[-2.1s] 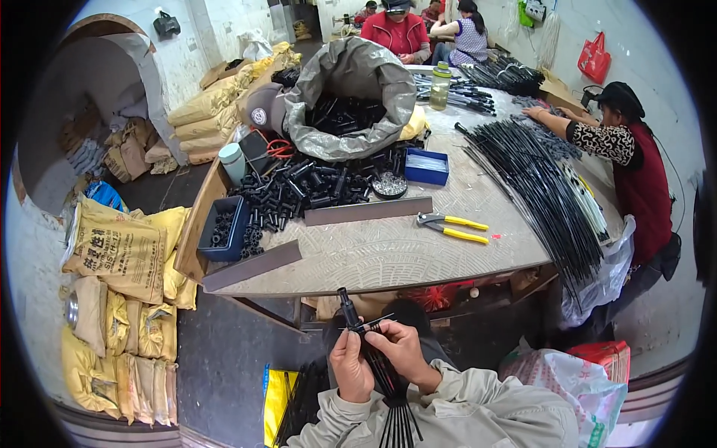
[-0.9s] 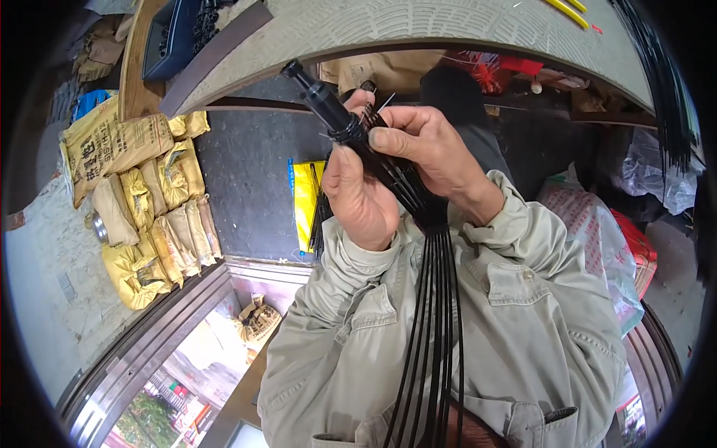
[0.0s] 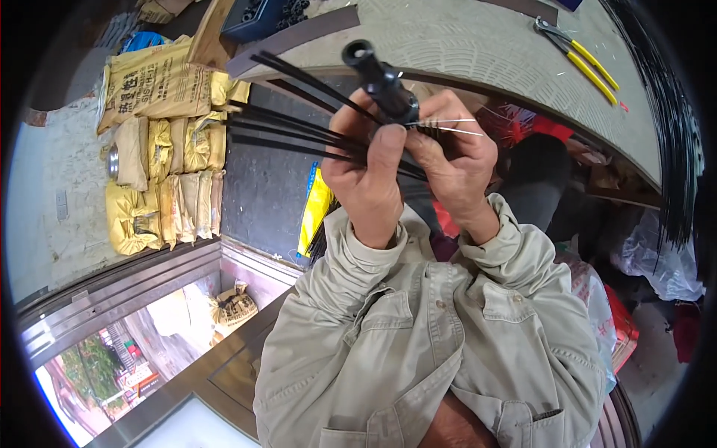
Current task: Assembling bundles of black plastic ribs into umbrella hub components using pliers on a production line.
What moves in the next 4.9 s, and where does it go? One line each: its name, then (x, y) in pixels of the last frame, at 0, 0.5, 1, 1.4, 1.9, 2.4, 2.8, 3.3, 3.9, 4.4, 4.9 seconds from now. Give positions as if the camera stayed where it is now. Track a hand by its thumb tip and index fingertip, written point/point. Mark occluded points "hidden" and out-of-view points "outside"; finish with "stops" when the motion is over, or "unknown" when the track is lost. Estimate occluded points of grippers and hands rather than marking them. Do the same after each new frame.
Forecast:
black umbrella hub with rib bundle: (387, 123) (340, 151) (348, 153) (346, 157) (339, 158) (347, 159) (351, 150) (347, 152) (341, 159) stops
left hand: (393, 128)/(360, 86) (341, 148)/(326, 130) (339, 147)/(329, 129) (339, 149)/(328, 135) (329, 156)/(317, 141) (332, 158)/(325, 136) (345, 153)/(335, 135) (344, 161)/(334, 142) (344, 165)/(328, 143) (342, 170)/(330, 148) (337, 173)/(344, 148)
right hand: (397, 134)/(416, 129) (357, 162)/(361, 146) (372, 156)/(375, 145) (366, 157)/(370, 148) (359, 163)/(364, 144) (362, 164)/(362, 156) (367, 158)/(374, 148) (363, 162)/(370, 152) (371, 178)/(380, 162) (368, 173)/(371, 162) (368, 186)/(374, 171)

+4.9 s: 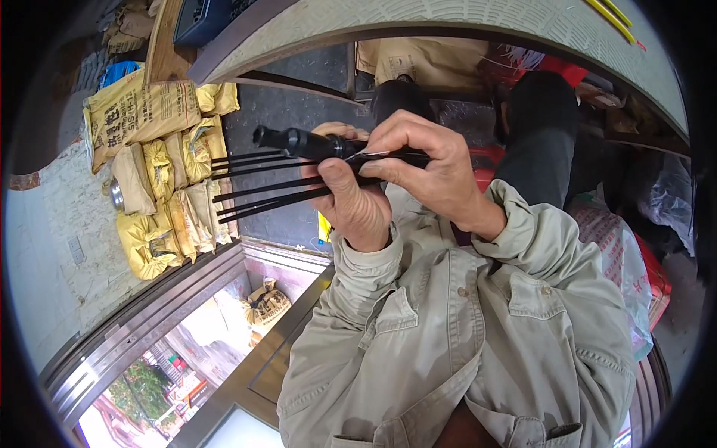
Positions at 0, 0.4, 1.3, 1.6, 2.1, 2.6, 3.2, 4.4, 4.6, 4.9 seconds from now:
black umbrella hub with rib bundle: (330, 152) (333, 155) (342, 180) (369, 171) (459, 152) (427, 125) (406, 159) (443, 156) (462, 182) (439, 188)
yellow-handled pliers: (611, 16) (611, 16) (611, 16) (611, 16) (611, 16) (611, 16) hidden (513, 155) (556, 194) (518, 201)
left hand: (324, 166)/(329, 133) (324, 168)/(335, 131) (349, 206)/(371, 151) (426, 153)/(396, 133) (478, 145)/(476, 136) (468, 129)/(451, 106) (443, 146)/(431, 142) (453, 162)/(447, 126) (469, 211)/(485, 129) (479, 222)/(492, 171)
right hand: (368, 172)/(371, 153) (374, 165)/(372, 148) (384, 176)/(391, 137) (412, 162)/(405, 129) (501, 141)/(508, 124) (530, 56)/(532, 46) (601, 12)/(599, 9) (557, 161)/(540, 140) (577, 227)/(566, 205) (560, 248)/(544, 179)

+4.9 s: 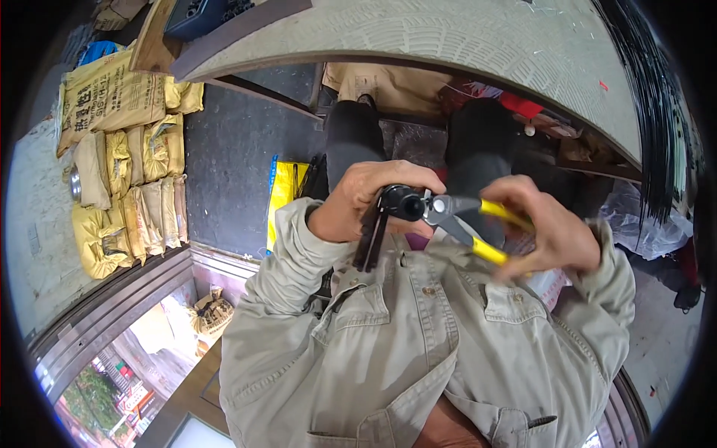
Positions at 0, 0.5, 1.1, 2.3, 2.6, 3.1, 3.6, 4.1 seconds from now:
black umbrella hub with rib bundle: (394, 204) (387, 179) (392, 193) (319, 180) (317, 189) (307, 169) (323, 204) (314, 179)
yellow-handled pliers: (465, 218) (465, 185) (468, 179) (446, 122) (412, 108) (432, 136) (446, 207) (418, 181)
left hand: (428, 236)/(443, 192) (430, 213)/(440, 156) (438, 219)/(437, 161) (383, 175)/(336, 130) (378, 178)/(352, 129) (363, 159)/(339, 113) (375, 254)/(396, 160) (378, 221)/(388, 155)
right hand: (502, 261)/(490, 201) (511, 231)/(501, 175) (514, 198)/(499, 165) (381, 176)/(390, 168) (410, 167)/(403, 149) (449, 134)/(434, 100) (481, 245)/(447, 208) (475, 229)/(449, 173)

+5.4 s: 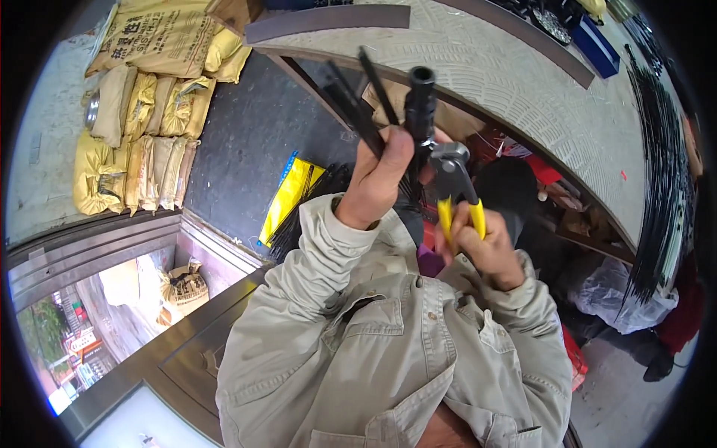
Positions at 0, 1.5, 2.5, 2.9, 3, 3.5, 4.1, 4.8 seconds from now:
black umbrella hub with rib bundle: (412, 129) (416, 165) (433, 167) (457, 226) (460, 231) (463, 221) (448, 221) (450, 220)
yellow-handled pliers: (457, 188) (558, 16) (592, 100) (556, 205) (506, 194) (558, 191) (566, 202) (545, 181)
left hand: (392, 134)/(443, 145) (424, 166)/(445, 157) (438, 174)/(460, 150) (464, 252)/(478, 206) (468, 257)/(480, 215) (473, 247)/(482, 199) (458, 245)/(469, 197) (461, 246)/(472, 201)
right hand: (461, 234)/(456, 241) (561, 39)/(568, 39) (550, 127)/(546, 128) (489, 216)/(497, 202) (495, 220)/(499, 204) (486, 236)/(488, 223) (474, 234)/(478, 221) (466, 229)/(477, 219)

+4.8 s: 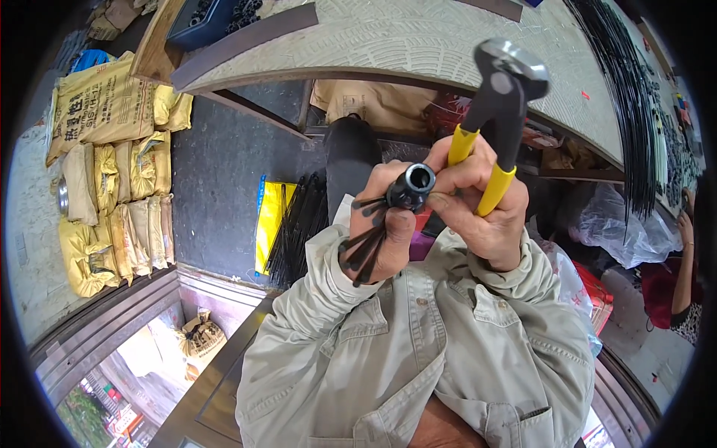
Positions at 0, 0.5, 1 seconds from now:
black umbrella hub with rib bundle: (403, 196) (353, 177) (378, 179)
yellow-handled pliers: (493, 123) (462, 175) (452, 177)
left hand: (418, 220)/(424, 169) (351, 195)/(392, 160) (384, 199)/(404, 161)
right hand: (425, 200)/(433, 187) (479, 196)/(471, 177) (499, 181)/(478, 141)

